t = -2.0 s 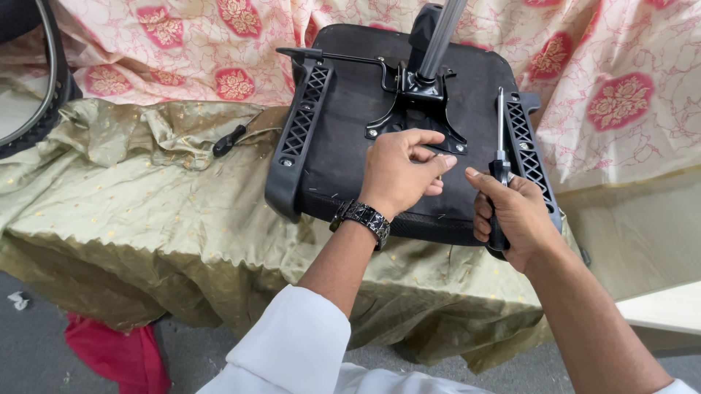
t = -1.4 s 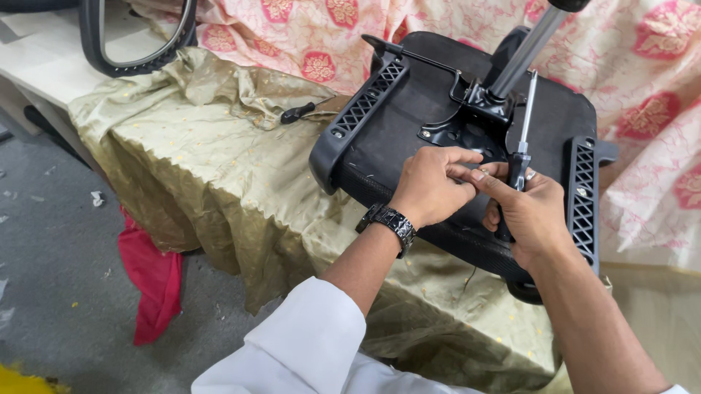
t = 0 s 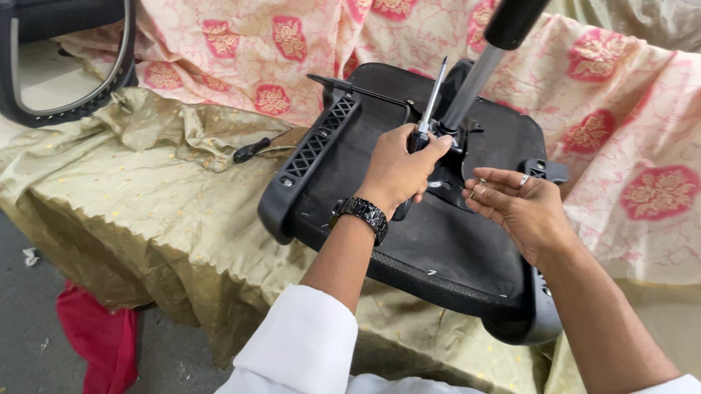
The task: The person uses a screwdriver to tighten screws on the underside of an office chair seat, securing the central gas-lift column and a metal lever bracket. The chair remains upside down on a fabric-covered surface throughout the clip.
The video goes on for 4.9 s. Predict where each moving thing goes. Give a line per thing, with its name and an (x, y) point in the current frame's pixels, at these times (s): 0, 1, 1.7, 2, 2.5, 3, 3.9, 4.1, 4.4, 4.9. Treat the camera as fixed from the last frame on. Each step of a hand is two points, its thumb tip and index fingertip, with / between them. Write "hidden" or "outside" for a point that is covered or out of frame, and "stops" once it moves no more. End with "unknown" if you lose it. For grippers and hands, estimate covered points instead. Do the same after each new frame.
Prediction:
black-handled screwdriver: (419, 138) (495, 183) (531, 188) (524, 182) (532, 175) (529, 172) (499, 117) stops
small silver screw: (482, 181) (571, 179) (551, 142) (527, 129) (518, 128) stops
left hand: (450, 137)/(437, 153) (501, 203)/(495, 200) (532, 201)/(521, 193) (528, 198)/(513, 184) (532, 192)/(531, 195) (532, 185)/(524, 182) (520, 126)/(504, 113) stops
right hand: (483, 187)/(478, 177) (580, 174)/(581, 167) (553, 144)/(556, 135) (534, 129)/(534, 120) (522, 127)/(520, 118) (524, 127)/(521, 118) (521, 133)/(521, 122) (520, 133)/(520, 122) (521, 133)/(524, 122) (521, 131)/(526, 127)

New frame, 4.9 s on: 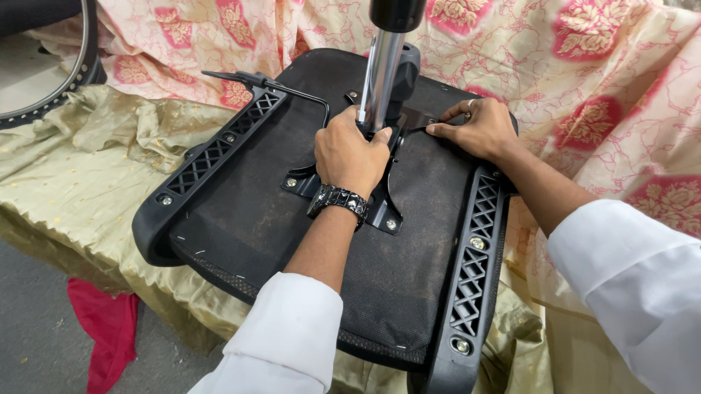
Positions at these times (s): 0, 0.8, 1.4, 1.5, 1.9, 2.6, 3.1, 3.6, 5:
black-handled screwdriver: (360, 120) (360, 124) (359, 123) (359, 124) (358, 124) (359, 124) (359, 125) (360, 125) (545, 114)
small silver screw: (434, 121) (442, 99) (434, 117) (435, 117) (434, 115) hidden hidden hidden (450, 119)
left hand: (388, 132)/(372, 123) (388, 134)/(373, 122) (389, 133)/(373, 122) (388, 133)/(372, 122) (388, 134)/(372, 124) (387, 133)/(372, 122) (389, 134)/(372, 122) (388, 133)/(371, 123) (492, 114)/(498, 136)
right hand: (436, 130)/(450, 123) (437, 101)/(441, 96) (437, 117)/(435, 104) (437, 118)/(435, 105) (436, 115)/(437, 108) (418, 118)/(441, 113) (427, 113)/(444, 120) (429, 107)/(443, 117) (571, 101)/(588, 94)

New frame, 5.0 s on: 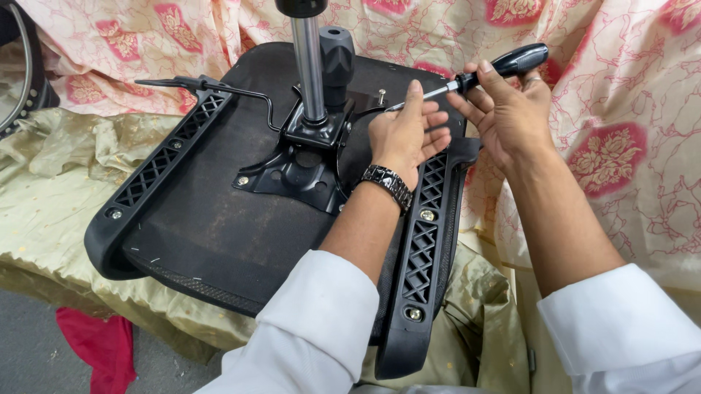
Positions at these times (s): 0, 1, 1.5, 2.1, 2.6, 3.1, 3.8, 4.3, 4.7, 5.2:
black-handled screwdriver: (469, 80) (414, 36) (405, 34) (395, 24) (387, 25) (383, 27) (390, 17) stops
small silver screw: (382, 96) hidden hidden hidden (371, 94) (374, 98) (367, 95) stops
left hand: (419, 86)/(432, 107) (380, 95)/(383, 90) (379, 93)/(382, 89) (377, 99)/(381, 99) (402, 127)/(383, 107) (405, 127)/(379, 99) (398, 126)/(372, 98) stops
right hand: (488, 63)/(507, 55) (412, 17)/(439, 7) (403, 16)/(428, 4) (389, 3)/outside (384, 0)/outside (376, 4)/outside outside outside outside outside

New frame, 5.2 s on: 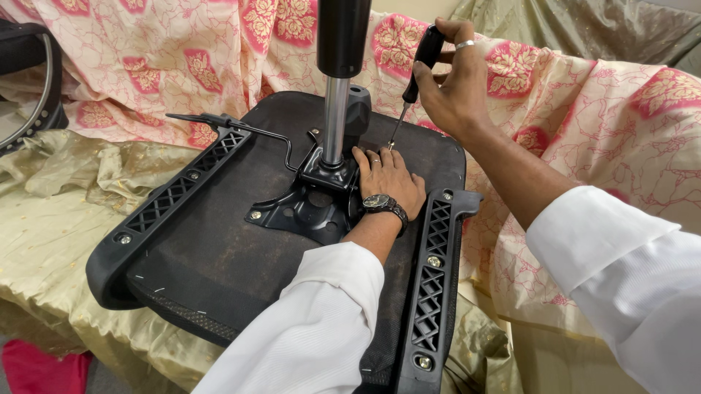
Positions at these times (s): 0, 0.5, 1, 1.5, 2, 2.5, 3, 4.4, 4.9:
right hand: (418, 66)/(439, 24) (426, 63)/(446, 29) (423, 65)/(446, 32) (421, 65)/(446, 36) (427, 64)/(447, 33) (424, 73)/(450, 37) (416, 69)/(443, 28) (414, 61)/(437, 29) (422, 60)/(439, 33)

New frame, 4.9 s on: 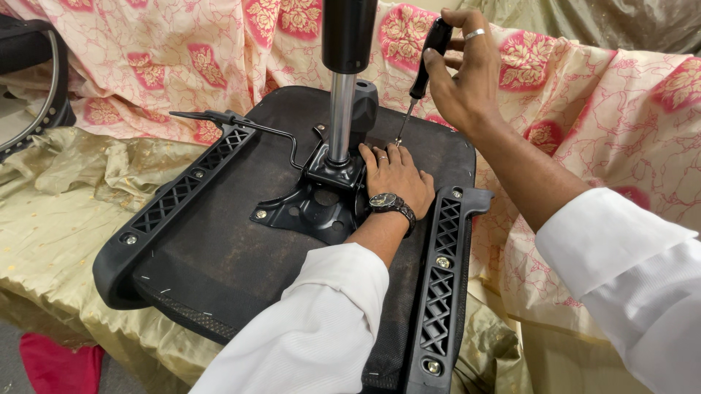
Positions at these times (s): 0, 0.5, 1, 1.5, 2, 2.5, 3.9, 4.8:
right hand: (429, 52)/(447, 23) (425, 77)/(459, 20) (420, 80)/(455, 17) (410, 75)/(434, 16) (420, 62)/(446, 17) (426, 64)/(447, 21) (427, 54)/(453, 26) (430, 55)/(451, 26)

